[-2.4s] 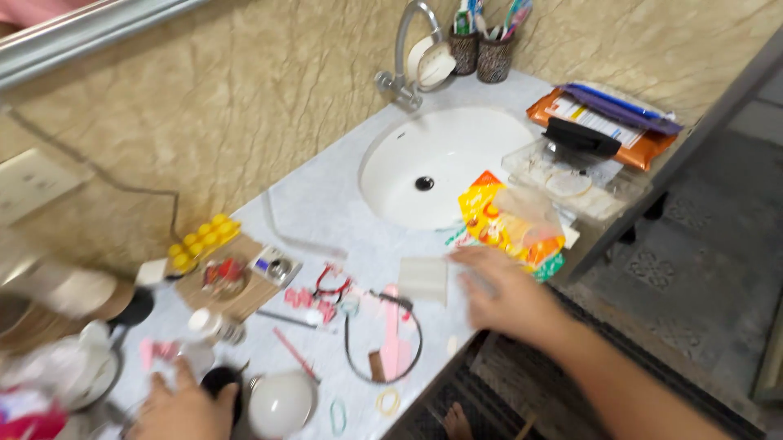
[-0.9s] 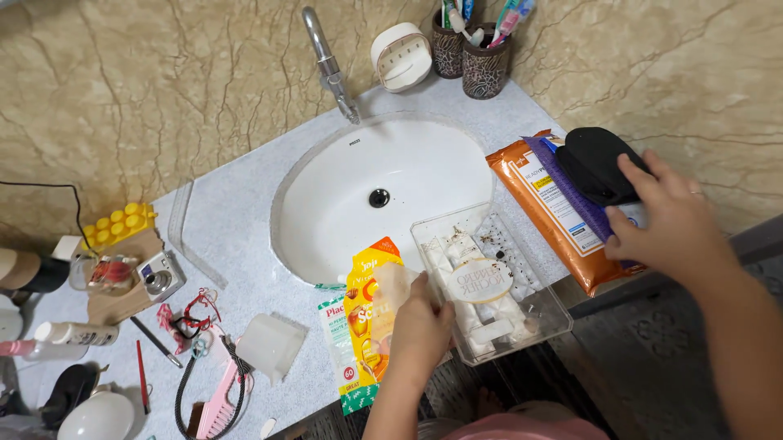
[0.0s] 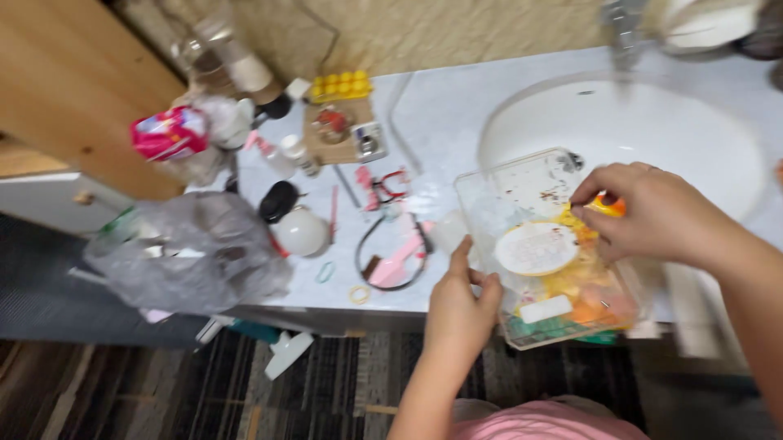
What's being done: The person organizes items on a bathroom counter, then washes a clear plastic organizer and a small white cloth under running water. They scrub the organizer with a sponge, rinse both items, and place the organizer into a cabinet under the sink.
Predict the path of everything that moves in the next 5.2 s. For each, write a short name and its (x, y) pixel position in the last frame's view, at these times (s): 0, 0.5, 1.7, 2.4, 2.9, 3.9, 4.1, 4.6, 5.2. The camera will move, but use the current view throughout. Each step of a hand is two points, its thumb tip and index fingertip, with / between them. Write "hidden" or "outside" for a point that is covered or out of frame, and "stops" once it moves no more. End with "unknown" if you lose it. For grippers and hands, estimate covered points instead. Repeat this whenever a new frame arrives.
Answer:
clear plastic organizer box: (542, 248) (231, 246) (209, 238) (229, 227) (349, 168) (374, 171) (378, 163) (493, 147) (637, 134)
yellow vitamin C scrub pouch: (599, 263) (599, 263) (599, 263) (599, 263) (583, 261) (499, 234) (451, 225) (436, 177) (436, 177)
green and white floss pick packet: (569, 328) (569, 328) (569, 328) (569, 328) (569, 328) (455, 244) (409, 270) (396, 192) (396, 192)
left hand: (494, 279)/(465, 240) (237, 281)/(214, 252) (243, 266)/(226, 237) (214, 260)/(194, 238) (319, 204)/(303, 169) (340, 207)/(323, 179) (344, 199)/(329, 168) (452, 181)/(437, 150) (603, 64)/(597, 56)
right hand: (577, 219)/(580, 206) (361, 224)/(358, 217) (327, 271)/(321, 270) (350, 229)/(352, 226) (598, 205)/(606, 174) (518, 256)/(548, 235) (467, 250)/(494, 225) (599, 204)/(573, 194) (716, 152)/(696, 155)

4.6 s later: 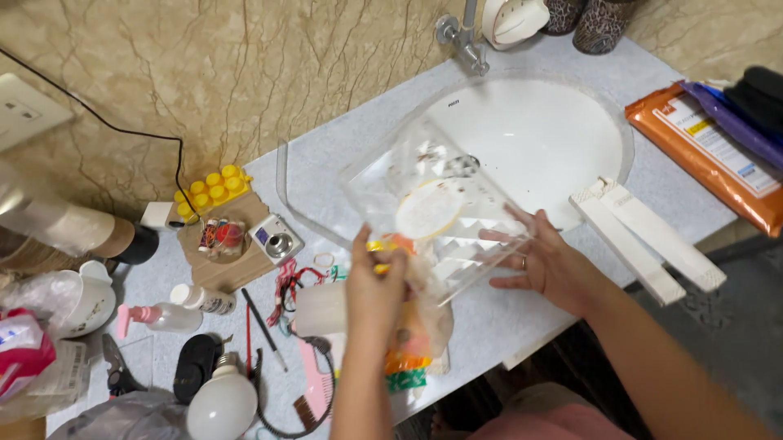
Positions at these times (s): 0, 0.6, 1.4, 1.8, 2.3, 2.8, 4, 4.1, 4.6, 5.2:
clear plastic organizer box: (434, 210) (520, 158) (484, 151) (462, 139) (525, 138) (525, 146) (486, 185) (483, 167) (497, 167) (542, 138)
left hand: (401, 252)/(367, 225) (469, 86)/(460, 81) (476, 53)/(472, 57) (508, 129)/(506, 114) (490, 150)/(494, 141) (496, 141)/(494, 140) (504, 152)/(495, 156) (518, 157)/(512, 156) (497, 147)/(481, 146) (491, 155)/(492, 157)
right hand: (542, 212)/(507, 206) (589, 124)/(572, 130) (527, 117)/(520, 122) (521, 117)/(515, 121) (555, 94)/(549, 97) (561, 109)/(558, 107) (537, 138)/(528, 140) (532, 135)/(526, 138) (539, 119)/(529, 123) (586, 88)/(577, 88)

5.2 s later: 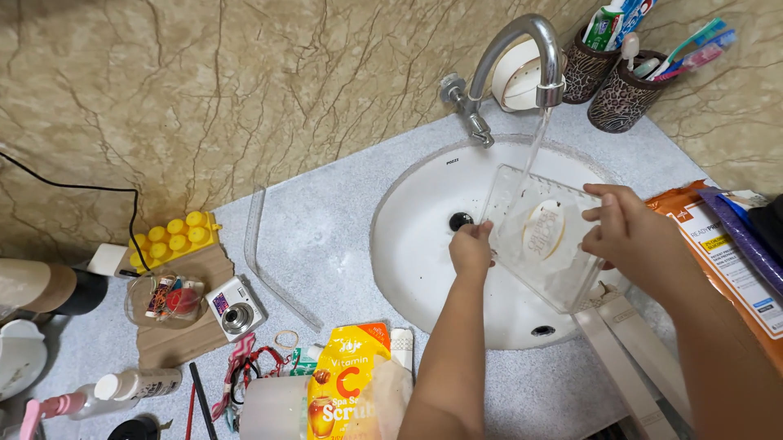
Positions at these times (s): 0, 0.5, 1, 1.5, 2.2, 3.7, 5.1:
clear plastic organizer box: (543, 235) (511, 244) (492, 257) (476, 245) (490, 258) (489, 258) (514, 233)
left hand: (487, 233)/(488, 233) (487, 225)/(491, 216) (507, 238)/(513, 231) (471, 274)/(477, 261) (472, 279)/(471, 268) (484, 221)/(490, 215) (471, 240)/(474, 237)
right hand: (599, 207)/(589, 198) (578, 219)/(560, 216) (555, 241)/(548, 226) (510, 220)/(506, 200) (539, 241)/(530, 223) (553, 252)/(542, 232) (573, 220)/(561, 206)

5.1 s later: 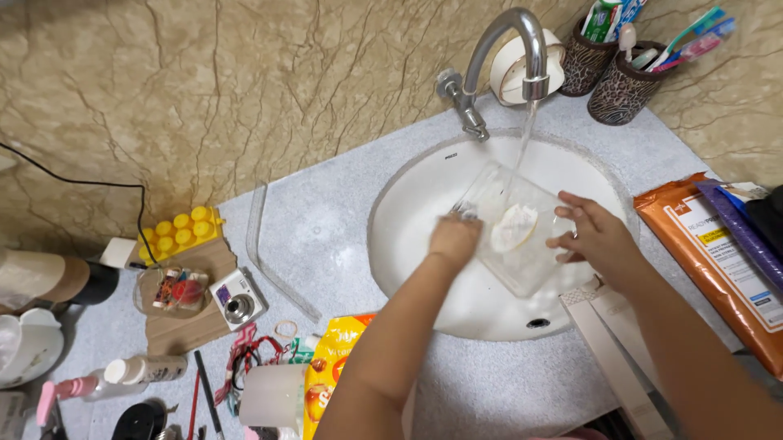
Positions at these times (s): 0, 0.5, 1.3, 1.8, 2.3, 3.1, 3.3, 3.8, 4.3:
clear plastic organizer box: (514, 229) (515, 241) (505, 249) (510, 209) (522, 228) (511, 245) (507, 248) (508, 245) (503, 250)
left hand: (471, 236)/(474, 232) (483, 210)/(491, 202) (484, 221)/(493, 212) (552, 244)/(555, 235) (456, 223)/(463, 218) (476, 200)/(469, 202) (478, 190)/(475, 191) (502, 227)/(507, 217) (506, 221)/(505, 221)
right hand: (573, 215)/(560, 201) (577, 230)/(562, 213) (561, 238)/(547, 220) (568, 212)/(554, 195) (581, 210)/(561, 195) (570, 220)/(553, 207) (561, 222)/(546, 212) (558, 218)/(546, 207) (521, 237)/(519, 213)

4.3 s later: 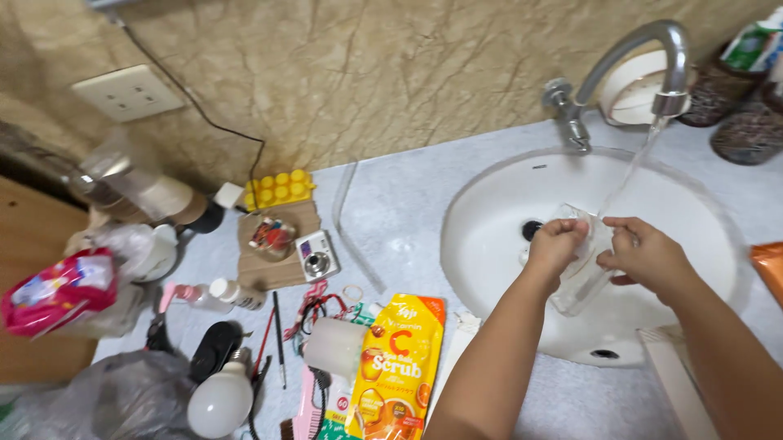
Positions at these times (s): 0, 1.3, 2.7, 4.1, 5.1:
clear plastic organizer box: (577, 259) (537, 242) (580, 230) (581, 225) (549, 243)
left hand: (586, 230)/(585, 230) (530, 246)/(509, 194) (544, 213)/(527, 183) (530, 205)/(516, 194) (508, 237)/(493, 207)
right hand: (602, 248)/(604, 225) (606, 180)/(614, 178) (561, 223)/(559, 216) (528, 250)/(526, 236) (575, 225)/(576, 215)

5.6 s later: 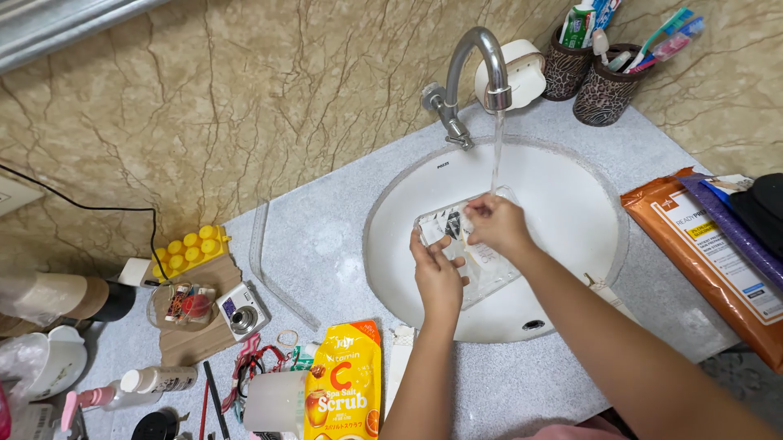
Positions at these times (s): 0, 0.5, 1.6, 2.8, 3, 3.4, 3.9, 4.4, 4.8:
clear plastic organizer box: (472, 248) (506, 246) (502, 232) (505, 241) (513, 246) (500, 246) (497, 255) stops
left hand: (438, 246)/(417, 227) (450, 222)/(439, 215) (437, 212)/(434, 199) (467, 213)/(451, 197) (462, 221)/(456, 208) (465, 219)/(449, 202) (462, 236)/(464, 204) (456, 235)/(453, 205) (454, 230)/(444, 202)
right hand: (465, 213)/(468, 212) (447, 218)/(446, 212) (464, 233)/(459, 233) (472, 209)/(470, 200) (472, 210)/(472, 201) (495, 208)/(502, 200) (479, 208)/(465, 196) (484, 198)/(496, 190) (462, 213)/(464, 203)

